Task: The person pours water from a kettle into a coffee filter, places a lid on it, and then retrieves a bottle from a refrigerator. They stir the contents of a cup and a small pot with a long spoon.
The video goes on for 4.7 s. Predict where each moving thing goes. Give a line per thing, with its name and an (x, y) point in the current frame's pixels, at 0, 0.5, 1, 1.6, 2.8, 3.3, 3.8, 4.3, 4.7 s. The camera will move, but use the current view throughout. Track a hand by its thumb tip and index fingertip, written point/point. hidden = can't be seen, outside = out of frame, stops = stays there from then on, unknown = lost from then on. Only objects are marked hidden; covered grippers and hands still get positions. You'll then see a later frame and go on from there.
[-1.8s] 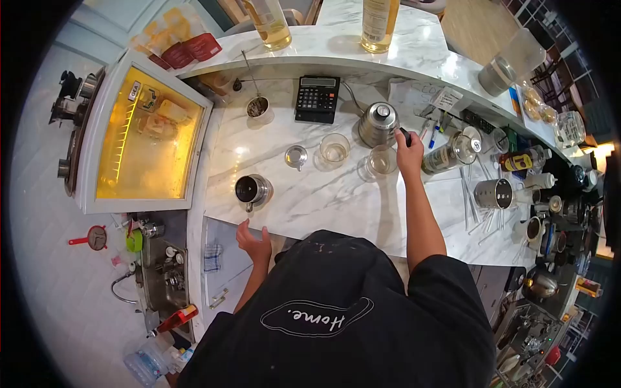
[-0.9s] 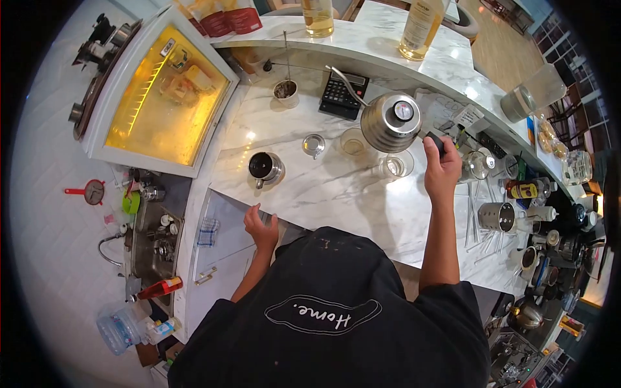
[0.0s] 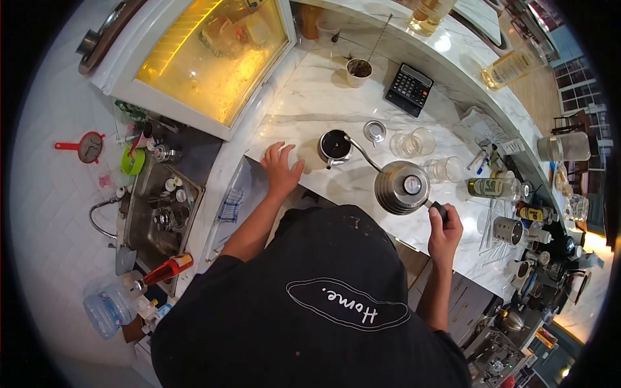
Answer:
steel gooseneck kettle: (402, 187) (388, 205) (377, 213) (386, 214) (387, 221) (380, 214) (384, 222) (371, 211) (375, 219)
left hand: (301, 164)/(294, 147) (309, 153)/(307, 137) stops
right hand: (431, 209)/(433, 213) (409, 232)/(411, 239) (394, 244)/(395, 248) (403, 249)/(405, 252) (405, 256)/(407, 258) (399, 247)/(401, 251) (403, 253)/(404, 254) (391, 239)/(391, 242) (393, 246)/(394, 248)

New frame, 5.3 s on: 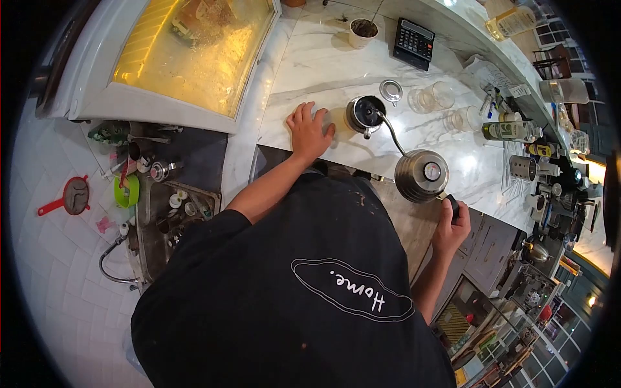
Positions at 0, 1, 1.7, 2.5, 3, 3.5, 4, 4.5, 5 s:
steel gooseneck kettle: (421, 176) (420, 180) (418, 180) (426, 175) (420, 161) (418, 140) (419, 127) (418, 127) (425, 125)
left hand: (331, 127)/(326, 111) (332, 127)/(326, 111) (332, 127)/(326, 111) (331, 126)/(326, 111) (332, 130)/(326, 110) (357, 139)/(342, 106) (363, 136)/(344, 108) (356, 134)/(346, 111) (349, 142)/(334, 118)
right hand: (447, 200)/(447, 201) (444, 203)/(446, 204) (443, 202)/(443, 205) (450, 198)/(450, 200) (456, 181)/(454, 184) (454, 156)/(452, 159) (454, 142)/(452, 148) (451, 145)/(451, 146) (411, 100)/(412, 89)

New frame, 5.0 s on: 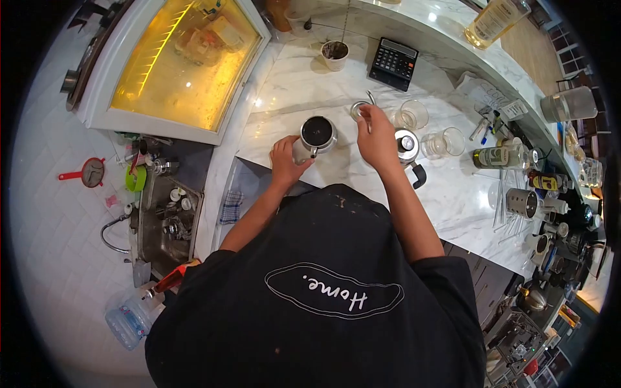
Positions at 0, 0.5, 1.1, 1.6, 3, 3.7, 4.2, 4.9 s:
metal coffee filter on a glass: (317, 134) (317, 134) (317, 134) (317, 134) (317, 134) (329, 124) (345, 98) (353, 83)
round metal filter lid: (360, 111) (359, 113) (341, 177) (352, 163) (317, 130) (330, 118) (348, 90) (356, 76)
left hand: (311, 161)/(297, 137) (299, 172)/(291, 150) (299, 172)/(290, 149) (298, 174)/(290, 150) (299, 164)/(292, 137) (326, 146)/(320, 112) (347, 119)/(334, 91) (354, 103)/(341, 82)
right hand: (357, 119)/(362, 108) (350, 127)/(356, 112) (336, 194)/(341, 173) (354, 177)/(356, 161) (335, 151)/(345, 131) (364, 149)/(373, 129) (396, 122)/(406, 104) (405, 116)/(413, 99)

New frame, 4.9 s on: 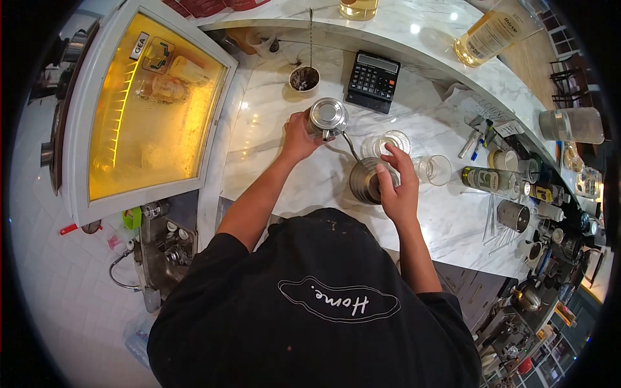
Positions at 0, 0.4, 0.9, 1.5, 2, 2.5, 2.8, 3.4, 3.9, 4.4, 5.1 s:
glass bottle of yellow syrup: (359, 8) (359, 8) (359, 8) outside (200, 78) (203, 168) (214, 192) (207, 206) (200, 225) (191, 263) (151, 231)
glass mini fridge door: (155, 112) (155, 112) (155, 112) (155, 112) (155, 112) (155, 112) (157, 112) (158, 114) (156, 108) (184, 105) (186, 96)
left hand: (330, 137)/(314, 114) (332, 133)/(312, 105) (298, 158)/(277, 139) (269, 189)/(248, 175) (201, 214)/(181, 209) (152, 201)/(133, 202) (148, 203)/(133, 202) (149, 202)/(136, 199) (173, 214)/(156, 211) (206, 223)/(191, 204) (172, 225)/(163, 217)
right hand: (379, 167)/(388, 145) (383, 155)/(391, 135) (359, 8)/outside outside (164, 146)/(170, 86) (189, 218)/(184, 170) (201, 235)/(199, 193) (200, 242)/(200, 207) (198, 248)/(195, 216) (199, 277)/(194, 247) (170, 245)/(158, 211)

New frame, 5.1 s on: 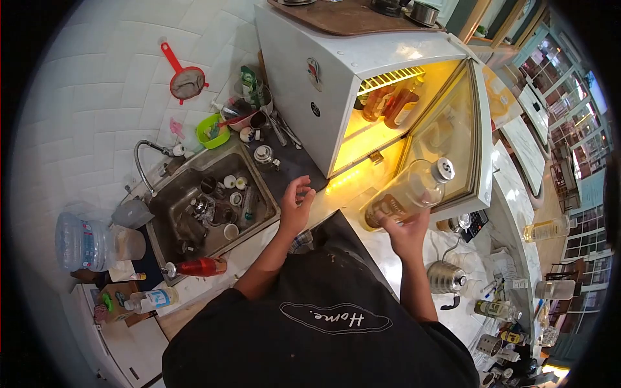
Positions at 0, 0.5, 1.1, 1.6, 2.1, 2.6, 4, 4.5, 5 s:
glass bottle of yellow syrup: (407, 195) (404, 167) (400, 99) (399, 98) (396, 103) (397, 107) hidden hidden hidden
glass mini fridge door: (446, 145) (446, 145) (446, 145) (446, 145) (446, 145) (446, 145) (407, 118) (401, 116) (401, 116)
left hand: (313, 192)/(306, 178) (318, 177)/(308, 162) (294, 198)/(286, 184) (300, 198)/(292, 184) (299, 206)/(291, 192) (305, 209)/(299, 195) (279, 215)/(273, 203) (293, 217)/(288, 205) (372, 227)/(373, 214)
right hand: (377, 215)/(404, 187) (381, 181)/(405, 163) (381, 111)/(408, 109) (379, 111)/(408, 108) (380, 128)/(407, 125) (381, 240)/(390, 237) (343, 162)/(363, 151) (371, 187)/(382, 178) (462, 232)/(471, 231)

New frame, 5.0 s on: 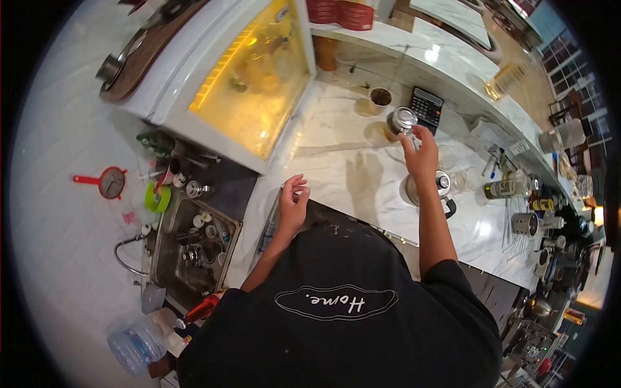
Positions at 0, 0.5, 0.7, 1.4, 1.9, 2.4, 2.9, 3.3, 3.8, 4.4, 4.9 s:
metal coffee filter on a glass: (402, 122) (402, 122) (402, 122) (402, 122) (402, 122) (400, 121) (397, 121) (395, 123) (386, 133) (376, 159) (376, 160)
round metal filter lid: (405, 117) (401, 115) (404, 114) (460, 195) (452, 197) stops
left hand: (307, 190)/(301, 176) (342, 185)/(335, 172) (350, 186)/(343, 173) (381, 174)/(377, 161) (395, 143)/(387, 133) (402, 137)/(398, 138) (389, 130)/(386, 129) (383, 127)/(380, 127) (376, 135)/(374, 137) (362, 160)/(362, 160) (358, 120)/(354, 106)
right hand: (401, 136)/(413, 128) (396, 125)/(404, 106) (400, 122)/(407, 104) (457, 196)/(460, 195) (447, 201)/(457, 193) (466, 175)/(473, 169) (398, 161)/(411, 149) (382, 134)/(412, 129) (375, 144)/(400, 132) (369, 173)/(389, 153) (423, 104)/(427, 104)

